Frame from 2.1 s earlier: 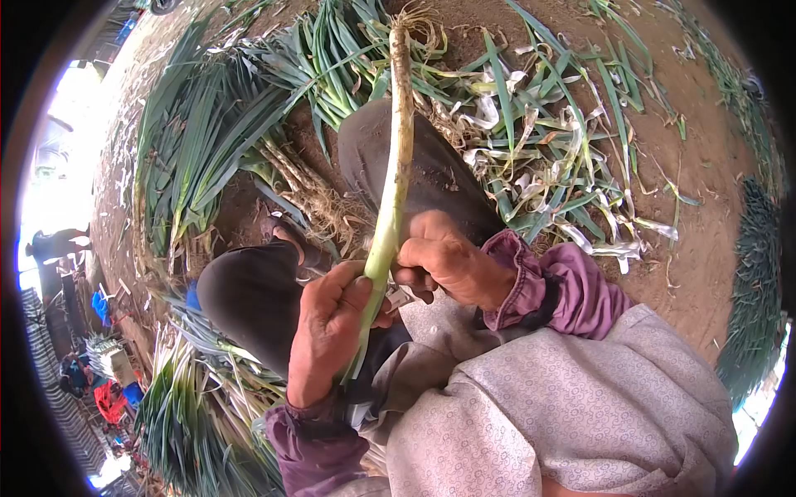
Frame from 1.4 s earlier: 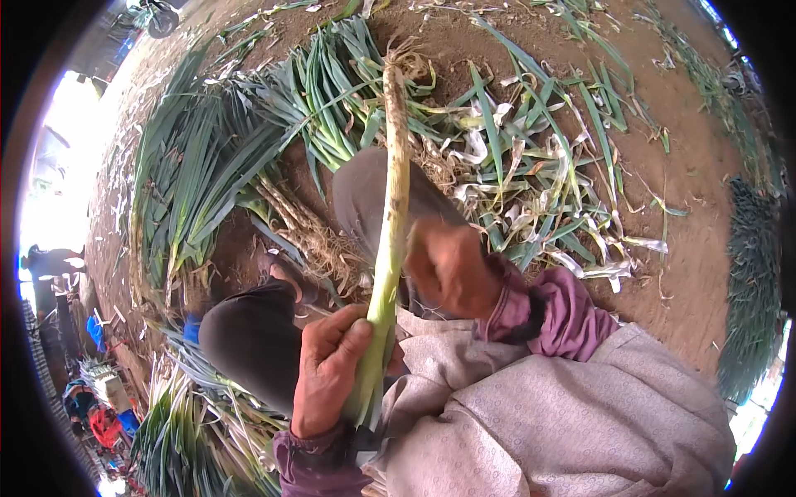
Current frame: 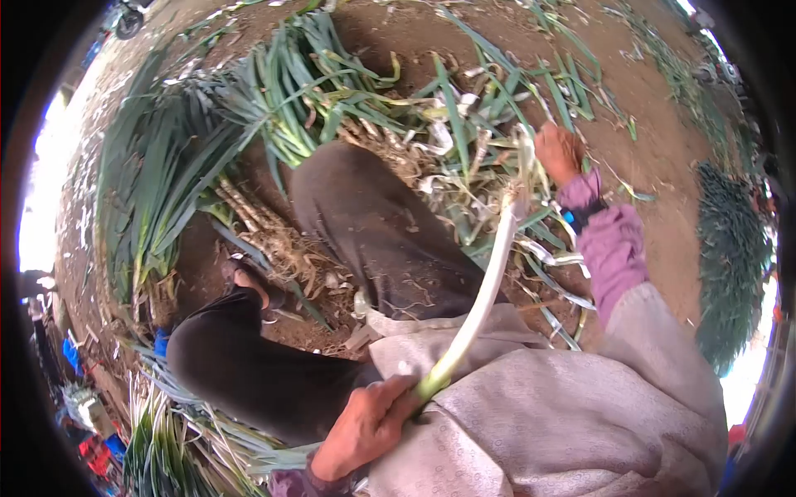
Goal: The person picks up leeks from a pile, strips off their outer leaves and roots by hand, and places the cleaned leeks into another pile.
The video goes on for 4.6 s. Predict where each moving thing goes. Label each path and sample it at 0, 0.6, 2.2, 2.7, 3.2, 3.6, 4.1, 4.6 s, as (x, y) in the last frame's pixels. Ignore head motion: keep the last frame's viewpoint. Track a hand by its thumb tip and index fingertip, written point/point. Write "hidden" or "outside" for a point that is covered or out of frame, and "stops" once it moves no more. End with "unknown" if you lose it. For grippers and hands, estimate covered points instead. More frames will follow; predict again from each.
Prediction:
leek with long white stalk: (470, 329) (440, 292) hidden hidden (343, 238) (397, 295) (343, 307) (356, 322)
left hand: (409, 401)/(410, 386) (395, 392)/(394, 369) unknown
right hand: (541, 133)/(548, 137) (468, 140)/(460, 153) unknown

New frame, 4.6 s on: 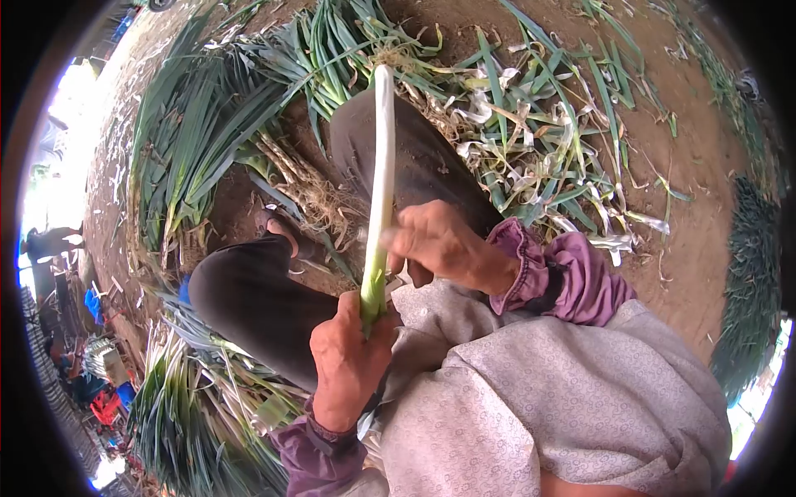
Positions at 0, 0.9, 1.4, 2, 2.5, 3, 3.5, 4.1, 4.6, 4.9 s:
leek with long white stalk: (377, 248) (364, 244) (350, 252) (349, 250) (369, 244) (391, 246) (382, 256) (330, 384) hidden hidden
left hand: (389, 316)/(368, 316) (383, 325)/(374, 318) (345, 310)/(371, 319) (347, 309)/(374, 315) (381, 313)/(385, 310) (408, 319)/(396, 314) (401, 323)/(389, 314) (365, 448)/(355, 443) outside (245, 394)/(242, 396)
right hand: (384, 237)/(400, 265) (408, 228)/(405, 204) (371, 230)/(352, 206) (367, 213)/(353, 200) (359, 215)/(378, 242) (390, 215)/(406, 247) (440, 137)/(430, 153) (433, 6)/(440, 13) (410, 56)/(410, 63) (477, 99)/(481, 105)

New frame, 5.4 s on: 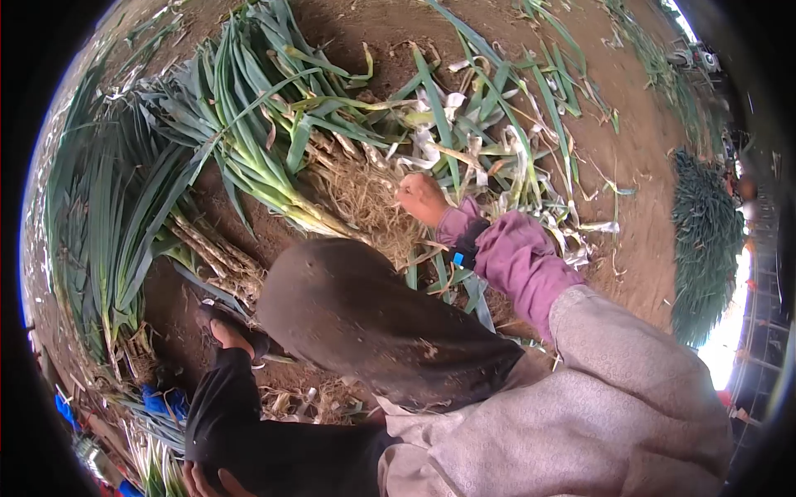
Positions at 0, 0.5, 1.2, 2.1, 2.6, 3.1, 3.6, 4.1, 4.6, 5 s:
thick leek with broad leaves: hidden (319, 124) (433, 232) (491, 494) (369, 401) (249, 425) (436, 426) (431, 409) (291, 435) (384, 402)
limp outer leek leaf: hidden hidden hidden hidden hidden hidden (480, 493) (529, 467) (617, 265) hidden
left hand: (216, 466)/(195, 460) (198, 452)/(181, 446) (225, 465)/(197, 460) outside outside outside/(301, 483) outside (427, 466)/(410, 475) (322, 485)/outside (376, 463)/(365, 469)
right hand: (397, 193)/(405, 193) (358, 153)/(374, 155) (481, 334)/(483, 329) (600, 443)/(593, 433) (519, 475)/(458, 452) (646, 299)/(625, 297) (519, 479)/(445, 470) (509, 453)/(496, 454) (642, 222)/(643, 219) (448, 447)/(441, 412)

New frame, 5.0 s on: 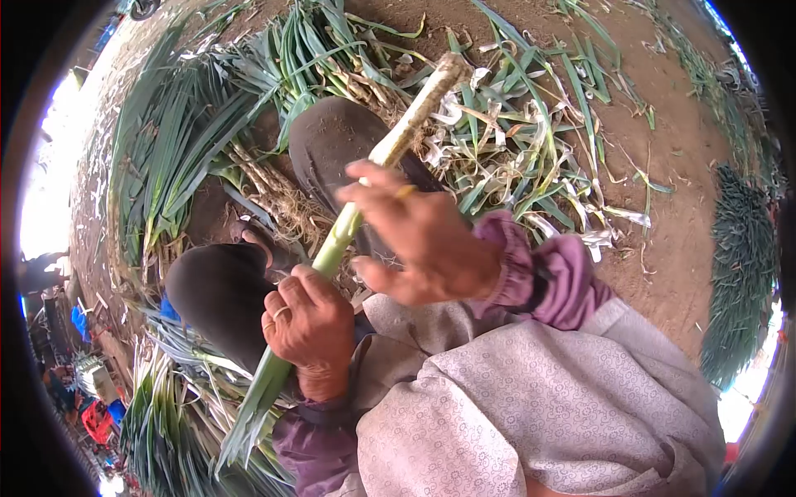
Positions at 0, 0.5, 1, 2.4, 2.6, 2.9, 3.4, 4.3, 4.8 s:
thick leek with broad leaves: (341, 236) (335, 243) (332, 204) (342, 238) (338, 233) (340, 233) (326, 231) (235, 258) (319, 285)
left hand: (308, 277)/(294, 272) (316, 276)/(306, 271) (317, 269)/(303, 277) (351, 302)/(341, 281) (349, 300)/(345, 277) (351, 295)/(351, 270) (341, 291)/(336, 295) (257, 349)/(285, 339) (333, 366)/(308, 349)
right hand: (365, 249)/(360, 190) (372, 215)/(357, 198) (361, 179)/(383, 194) (348, 263)/(326, 266) (351, 261)/(321, 257) (354, 257)/(321, 253) (339, 249)/(339, 252) (529, 155)/(528, 152) (298, 283)/(305, 278)

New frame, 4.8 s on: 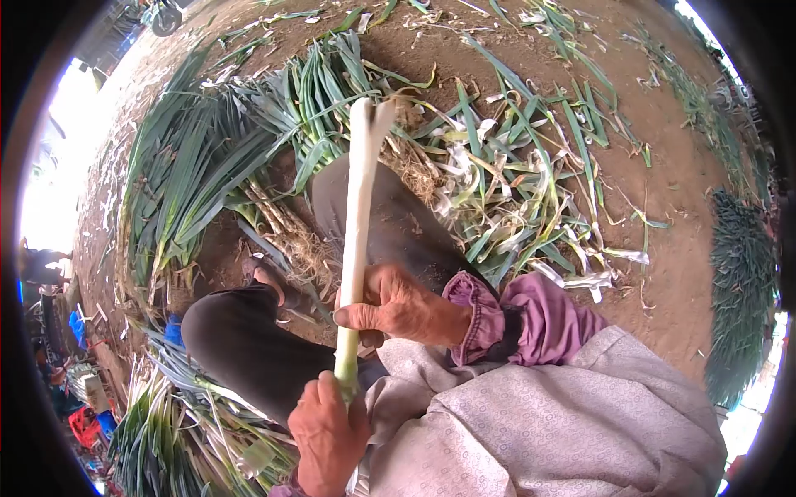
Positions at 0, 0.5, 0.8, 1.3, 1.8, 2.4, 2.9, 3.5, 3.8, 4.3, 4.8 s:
thick leek with broad leaves: (350, 326) (374, 308) (368, 309) (371, 312) (238, 334) (264, 339) (330, 350) (332, 361) (340, 349) (359, 356) (258, 457)
left hand: (356, 400)/(335, 384) (388, 390)/(376, 372) (378, 384)/(350, 373) (369, 390)/(349, 373) (269, 391)/(285, 364) (284, 402)/(312, 381) (359, 411)/(357, 395) (343, 422)/(316, 414) (346, 414)/(319, 406) (371, 430)/(350, 408) (299, 482)/(289, 474)
right hand: (336, 323)/(339, 319) (378, 316)/(364, 312) (417, 176)/(408, 185) (436, 169)/(413, 187) (500, 174)/(491, 184) (418, 210)/(407, 231) (299, 249)/(305, 266) (347, 240)/(326, 243) (376, 218)/(344, 228) (396, 221)/(377, 232) (451, 124)/(412, 141)

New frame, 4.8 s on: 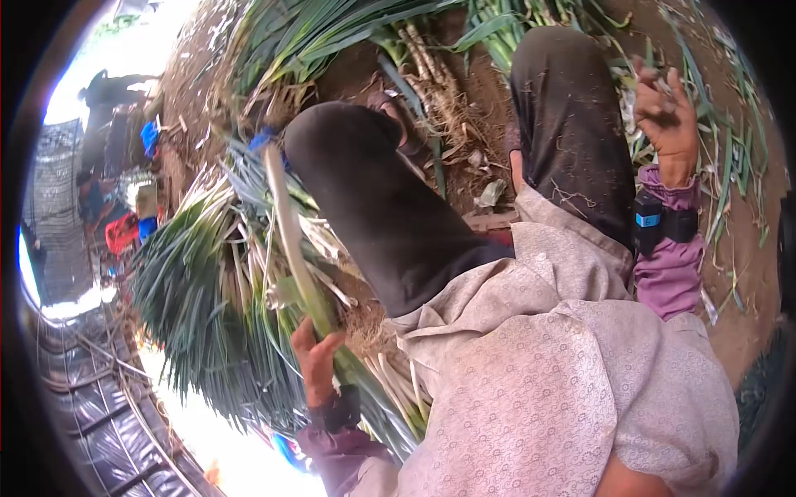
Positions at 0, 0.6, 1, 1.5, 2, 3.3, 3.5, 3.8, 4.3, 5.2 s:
slender leek with roots: hidden hidden hidden (555, 50) (561, 48) hidden hidden hidden (754, 198) (709, 130)
left hand: (339, 335)/(332, 323) (336, 429)/(329, 428) (271, 162)/(272, 161) (337, 109)/(320, 106) (346, 99)/(335, 98) (430, 85)/(417, 50) (656, 120)/(658, 62) (718, 78)/(712, 67) (710, 159)/(709, 138) (663, 123)/(690, 98)
right hand: (675, 70)/(637, 58) (668, 96)/(656, 94) (669, 155)/(662, 155) (587, 105)/(599, 108) (606, 104)/(609, 120) unknown

